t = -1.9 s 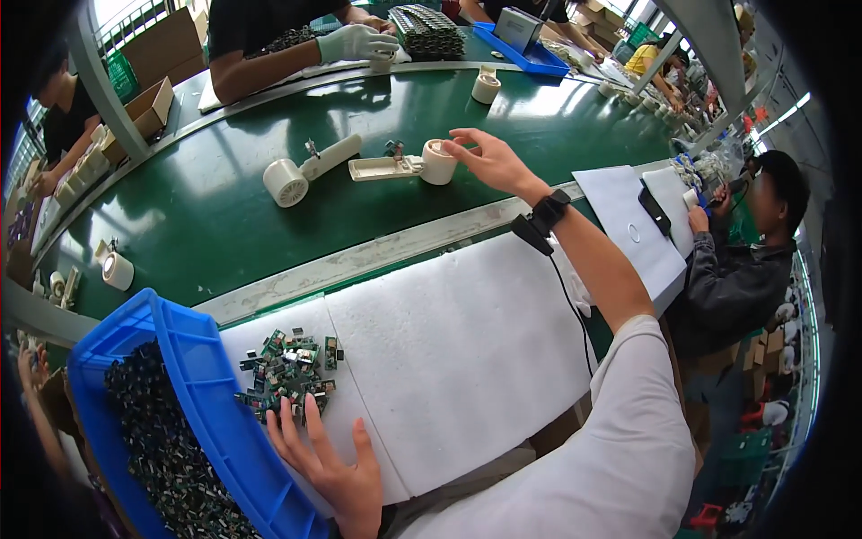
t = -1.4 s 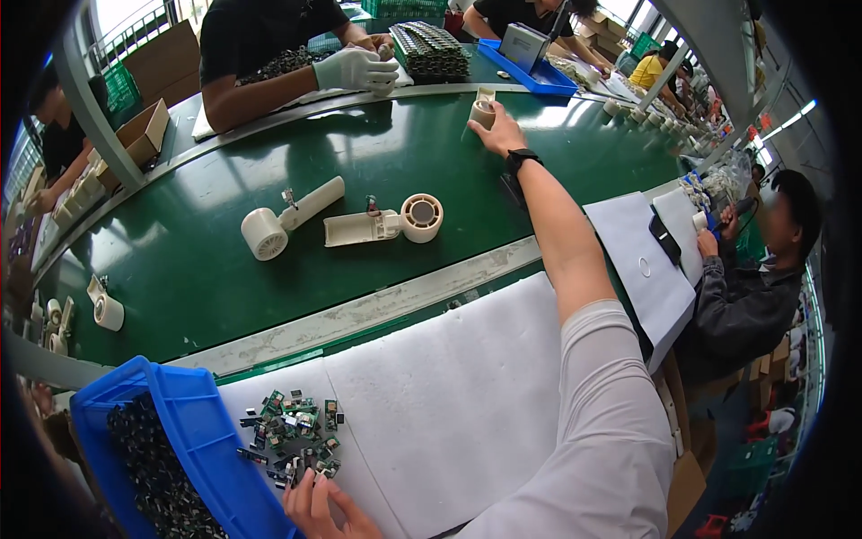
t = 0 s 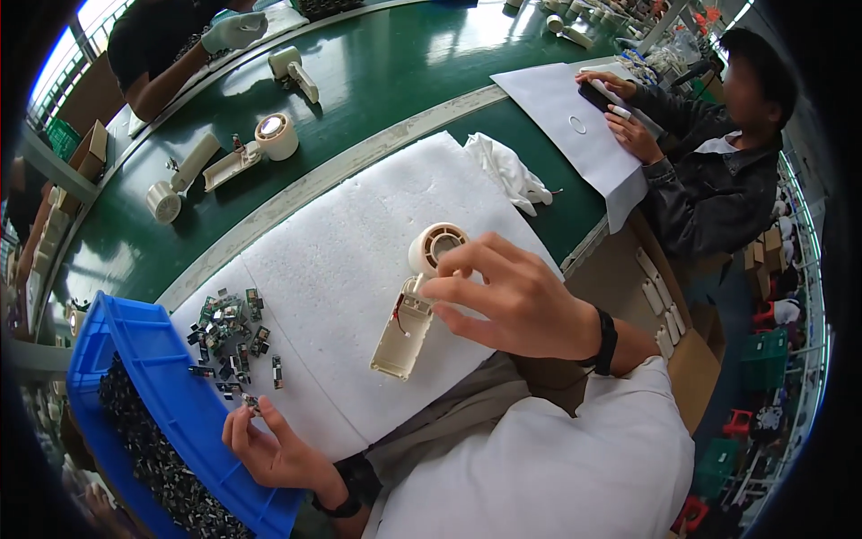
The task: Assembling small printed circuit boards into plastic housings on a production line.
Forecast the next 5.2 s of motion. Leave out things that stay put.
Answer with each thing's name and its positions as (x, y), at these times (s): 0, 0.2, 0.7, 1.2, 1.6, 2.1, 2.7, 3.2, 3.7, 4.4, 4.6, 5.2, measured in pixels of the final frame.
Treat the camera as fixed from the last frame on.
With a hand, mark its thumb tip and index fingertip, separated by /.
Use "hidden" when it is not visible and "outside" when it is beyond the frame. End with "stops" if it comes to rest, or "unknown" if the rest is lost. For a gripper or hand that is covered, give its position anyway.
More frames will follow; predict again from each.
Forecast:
cream plastic fan housing: (422, 290) (423, 286) (421, 288) (397, 313) (397, 312) (393, 311) (390, 314) (390, 335) stops
small green circuit board: (252, 403) (261, 398) hidden hidden hidden hidden (350, 353) (363, 359) (378, 369) (373, 359) stops
left hand: (261, 403)/(244, 403) (269, 402)/(248, 400) (410, 390)/(415, 373) (427, 415)/(436, 397) (418, 403)/(422, 380) (414, 390)/(419, 364) (373, 363)/(364, 332) (387, 367)/(383, 339) (398, 385)/(398, 356) (388, 376)/(388, 349) stops
right hand: (444, 313)/(419, 293) (419, 347)/(397, 314) (413, 330)/(395, 313) (421, 335)/(408, 317) (420, 335)/(400, 321) (413, 332)/(395, 318) (411, 328)/(404, 320) (412, 349)/(408, 345) (420, 365)/(413, 352) (446, 385)/(432, 374) (426, 386)/(412, 376) (426, 381)/(405, 379)

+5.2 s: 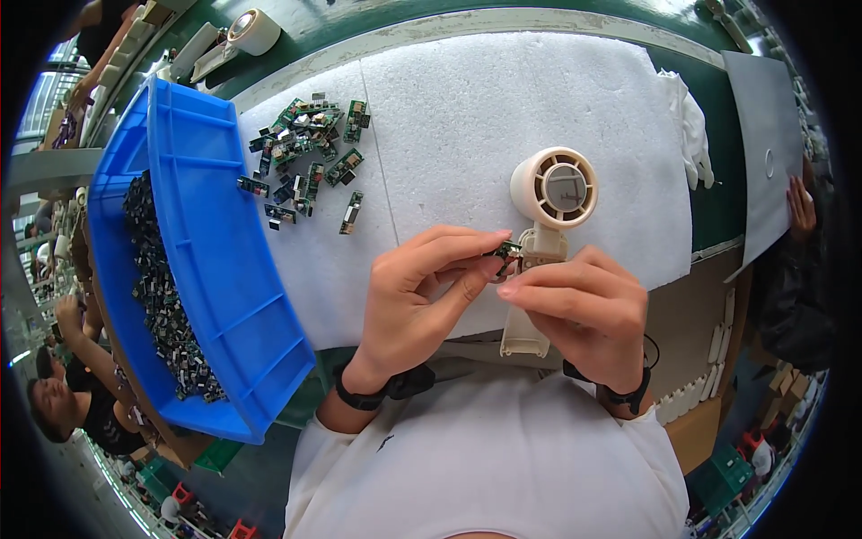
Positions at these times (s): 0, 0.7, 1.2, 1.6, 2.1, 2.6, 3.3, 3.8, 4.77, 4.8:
cream plastic fan housing: (544, 236) (548, 240) (548, 245) (537, 241) (518, 239) (465, 266) outside stops
cream plastic fan housing: hidden hidden hidden hidden outside outside outside (691, 1) (563, 191) (550, 201)
small green circuit board: (506, 252) (519, 270) (519, 274) (511, 278) (484, 279) (404, 314) outside outside hidden hidden
small green circuit board: hidden hidden hidden hidden (347, 213) (365, 216) (380, 232) (378, 255) (392, 235) (397, 236)
left hand: (488, 270)/(504, 236) (486, 275)/(508, 250) (487, 276)/(509, 253) (488, 288)/(506, 264) (493, 284)/(510, 261) (388, 240)/(375, 209) (378, 258)/(366, 226) (387, 282)/(389, 259) (393, 250)/(371, 219) (401, 249)/(380, 218)
right hand: (524, 303)/(511, 291) (539, 270)/(552, 266) (536, 273)/(548, 268) (523, 283)/(538, 279) (533, 275)/(548, 267) (575, 231)/(523, 155) outside (717, 42)/(723, 26) (577, 289)/(567, 283) (559, 310)/(549, 304)

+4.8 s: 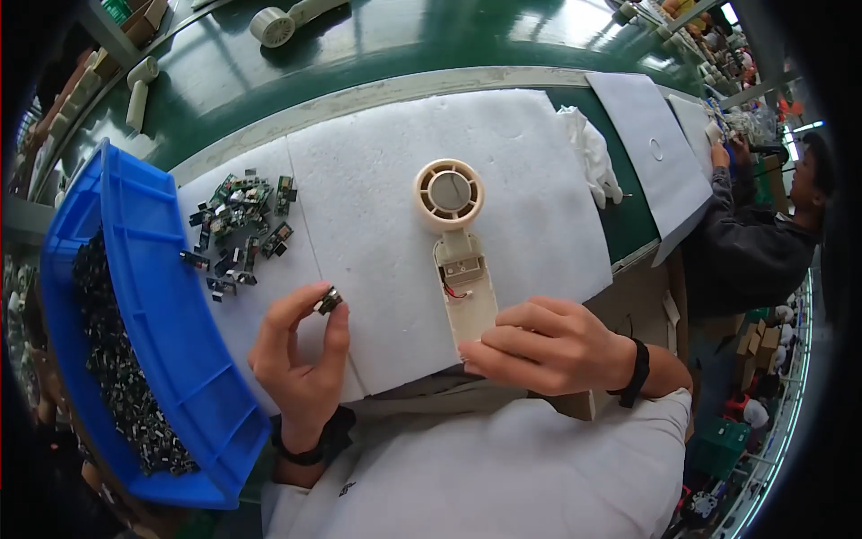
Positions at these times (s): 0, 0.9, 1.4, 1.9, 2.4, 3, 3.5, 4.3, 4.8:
cream plastic fan housing: (457, 247) (445, 273) (451, 287) (442, 292) (444, 298) (450, 307) (450, 308) (446, 304) (437, 308)
small green circuit board: (327, 300) hidden hidden hidden (401, 327) (421, 343) (424, 343) (425, 338) (413, 330)
left hand: (333, 313)/(310, 286) (444, 382)/(467, 361) (450, 392)/(461, 372) (418, 400)/(434, 381) (390, 343)/(395, 310) (398, 355)/(414, 330) (408, 361)/(421, 328) (410, 364)/(425, 328) (403, 349)/(414, 316)
right hand: (487, 340)/(475, 336) (466, 326)/(426, 317) (466, 334)/(429, 323) (425, 336)/(421, 323) (426, 339)/(426, 325) (436, 354)/(435, 339) (436, 364)/(443, 339) (431, 357)/(438, 330) (453, 353)/(448, 343)

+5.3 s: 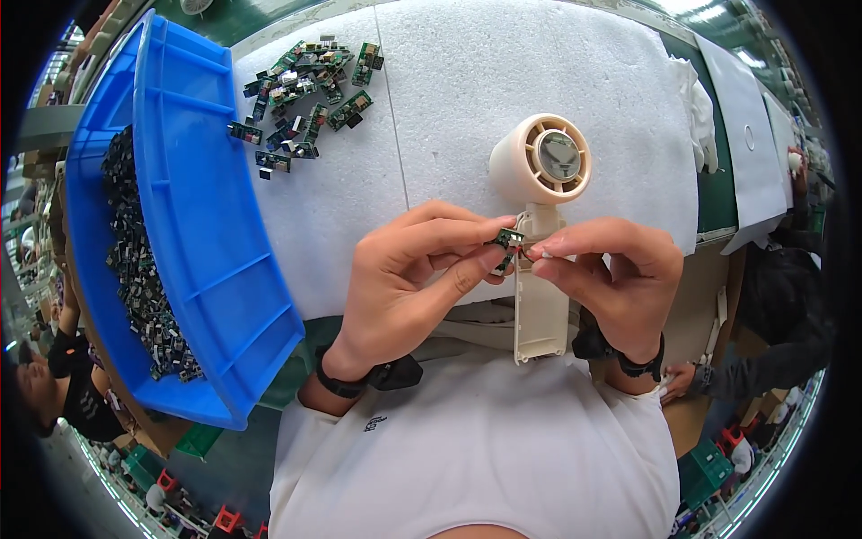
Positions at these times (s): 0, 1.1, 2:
right hand: (538, 275)/(540, 248) (535, 253)/(537, 235) (544, 240)/(556, 197)

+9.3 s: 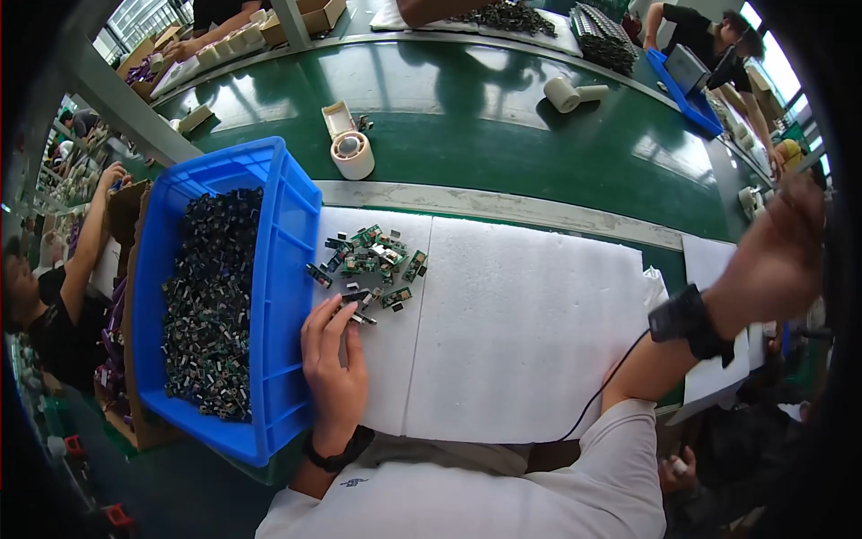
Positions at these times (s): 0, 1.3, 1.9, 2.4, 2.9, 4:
cream plastic fan housing: hidden (573, 353) (549, 340) (548, 362) (527, 364) (518, 368)
small green circuit board: hidden (406, 358) (404, 358) (428, 394) hidden (455, 404)
left hand: (350, 329)/(347, 307) (408, 367)/(412, 353) (409, 369)/(412, 355) (431, 384)/(430, 374) (474, 424)/(477, 421) (461, 398)/(465, 389)

